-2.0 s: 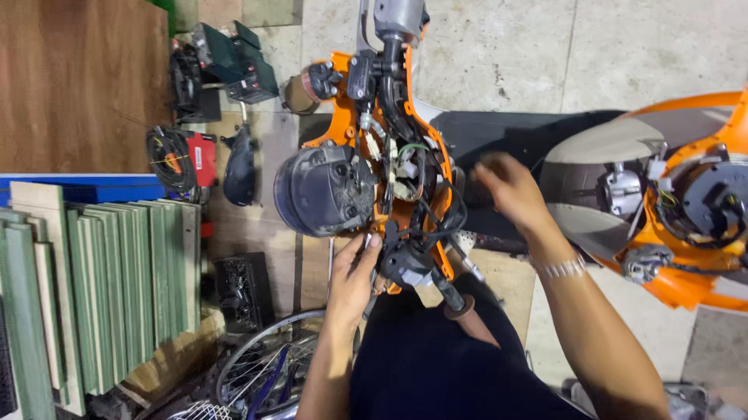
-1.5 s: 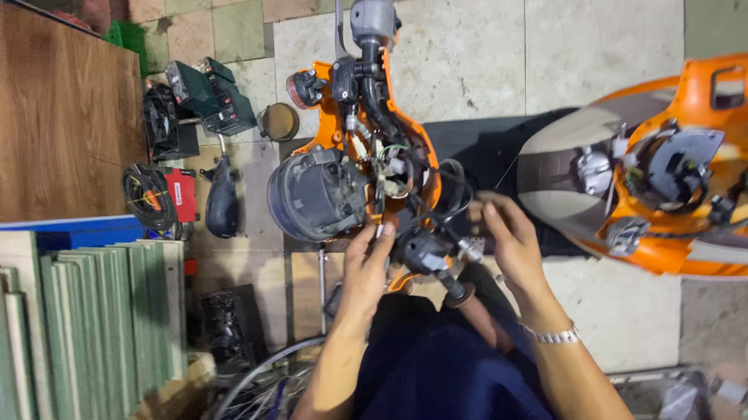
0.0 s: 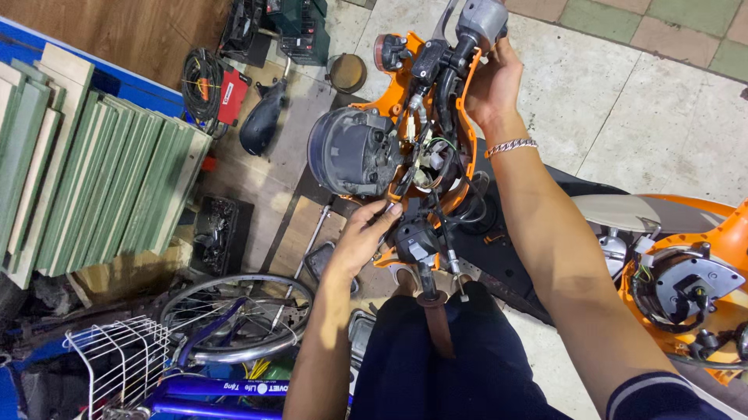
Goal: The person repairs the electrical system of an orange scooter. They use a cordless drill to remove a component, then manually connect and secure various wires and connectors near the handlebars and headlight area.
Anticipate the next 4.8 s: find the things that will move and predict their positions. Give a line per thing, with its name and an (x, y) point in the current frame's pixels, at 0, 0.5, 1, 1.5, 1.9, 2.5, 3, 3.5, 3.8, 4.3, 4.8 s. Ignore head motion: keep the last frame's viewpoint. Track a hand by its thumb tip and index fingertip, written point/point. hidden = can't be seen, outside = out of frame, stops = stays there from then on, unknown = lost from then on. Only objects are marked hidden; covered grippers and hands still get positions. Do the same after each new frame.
black switch housing with brake lever: (415, 239) (412, 242) (417, 245) (411, 247) (410, 256) (407, 259) (418, 263) (415, 260) (416, 257) stops
left hand: (396, 210)/(404, 206) (396, 210)/(404, 209) (401, 246)/(384, 205) (411, 269)/(377, 209) (414, 280)/(375, 222) (378, 266)/(393, 216) (380, 263)/(391, 220) (377, 264)/(387, 224) (378, 261)/(388, 220) stops
right hand: (506, 31)/(476, 32) (504, 33)/(476, 35) (514, 34)/(474, 33) (451, 196)/(454, 188) (417, 289)/(408, 233) (426, 290)/(399, 239) (479, 178)/(483, 149) (454, 124)/(454, 139) (453, 127)/(459, 127) (478, 103)/(503, 38) (475, 103)/(508, 38)

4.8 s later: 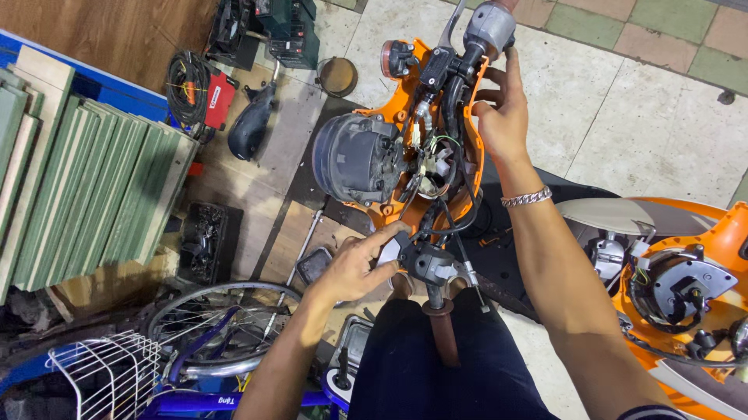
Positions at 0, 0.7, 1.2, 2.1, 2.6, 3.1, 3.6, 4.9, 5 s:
black switch housing with brake lever: (431, 264) (430, 260) (431, 258) (437, 255) (437, 250) (438, 250) (434, 251) (435, 267) (430, 267)
left hand: (392, 266)/(401, 224) (393, 261)/(408, 217) (399, 259)/(408, 214) (405, 260)/(411, 214) (406, 254)/(404, 216) (405, 256)/(404, 218) (401, 254)/(402, 219) (401, 263)/(402, 235) (402, 266)/(404, 237)
right hand: (479, 108)/(513, 44) (480, 108)/(517, 47) (478, 108)/(519, 49) (477, 109)/(518, 48) (478, 109)/(520, 47) (480, 108)/(509, 59) (465, 147)/(469, 147) (494, 78)/(468, 83) (493, 80)/(469, 84)

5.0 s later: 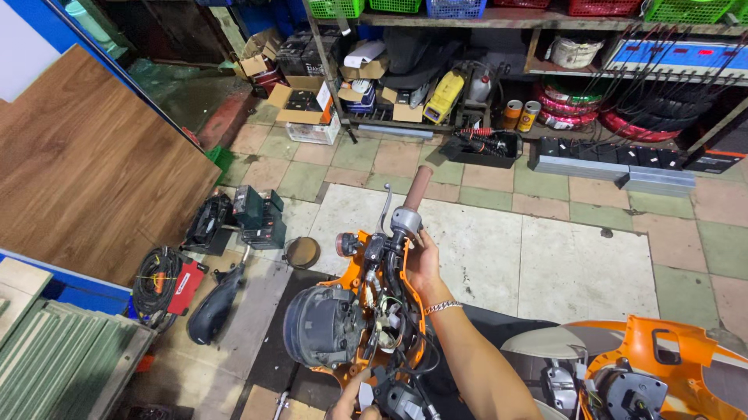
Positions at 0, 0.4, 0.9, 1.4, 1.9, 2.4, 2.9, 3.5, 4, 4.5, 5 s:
black switch housing with brake lever: (397, 400) (400, 398) (399, 393) (400, 396) (396, 389) outside outside outside outside (350, 407) (357, 395)
black cable with white connector: hidden hidden hidden hidden hidden hidden hidden outside outside (423, 358) (489, 388)
left hand: (370, 403)/(369, 371) (369, 407)/(373, 371) (369, 402)/(365, 365) (371, 403)/(367, 365) (363, 401)/(371, 351) outside/(373, 395) outside outside (315, 412)/(338, 403) (344, 400)/(359, 390) (379, 337)/(380, 322)
right hand: (421, 229)/(404, 232) (429, 227)/(408, 231) (402, 268)/(393, 269) (403, 269)/(400, 282) (470, 339)/(472, 327) outside outside outside outside outside/(512, 409) outside

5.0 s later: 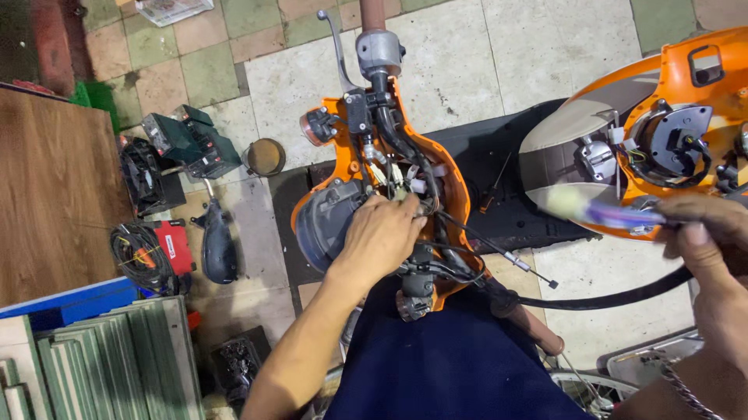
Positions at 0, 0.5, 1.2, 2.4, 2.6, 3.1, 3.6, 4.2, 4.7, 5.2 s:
black cable with white connector: (567, 204) (512, 218) (468, 208) (452, 198) (446, 197) (451, 198) (461, 192) (472, 199) stops
small gray wiring connector: (417, 186) (417, 186) hidden (433, 185) (432, 187) (434, 188) (431, 189) (439, 191) stops
left hand: (423, 216)/(415, 200) (397, 197)/(390, 191) (440, 181)/(438, 167) (422, 189)/(437, 173) (421, 189)/(437, 175) (431, 200)/(438, 174) (430, 194)/(427, 183) (460, 176)/(444, 173) (449, 192)/(437, 168) (447, 192)/(439, 167)
right hand: (687, 220)/(672, 208) (541, 227)/(551, 220) (497, 218)/(482, 207) (461, 207)/(467, 193) (456, 206)/(462, 194) (456, 212)/(466, 202) (470, 205)/(479, 198) (476, 212)/(495, 211) (474, 214)/(493, 213) (469, 214)/(491, 215)

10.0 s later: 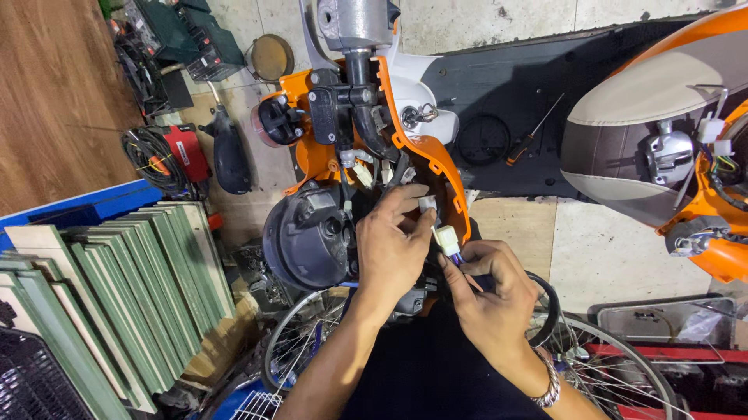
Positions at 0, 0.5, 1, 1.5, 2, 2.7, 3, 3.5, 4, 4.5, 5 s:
black cable with white connector: (448, 240) (453, 238) (482, 237) (480, 237) (455, 263) (449, 254) (455, 242) (455, 238) (454, 228) (479, 237) (459, 231)
left hand: (431, 213)/(427, 188) (428, 218)/(421, 192) (425, 236)/(415, 189) (439, 269)/(438, 233) (460, 286)/(456, 261) (453, 275)/(453, 255) (469, 285)/(463, 242) (466, 273)/(471, 254) (455, 268)/(465, 260) (469, 281)/(477, 266) (463, 267)/(472, 257)
right hand: (444, 258)/(471, 272) (465, 253)/(470, 246) (496, 255)/(487, 230) (494, 260)/(489, 222) (463, 306)/(477, 296) (482, 294)/(469, 279) (481, 285)/(469, 276) (498, 277)/(482, 268) (493, 266)/(483, 256) (498, 282)/(490, 253) (503, 280)/(497, 249)

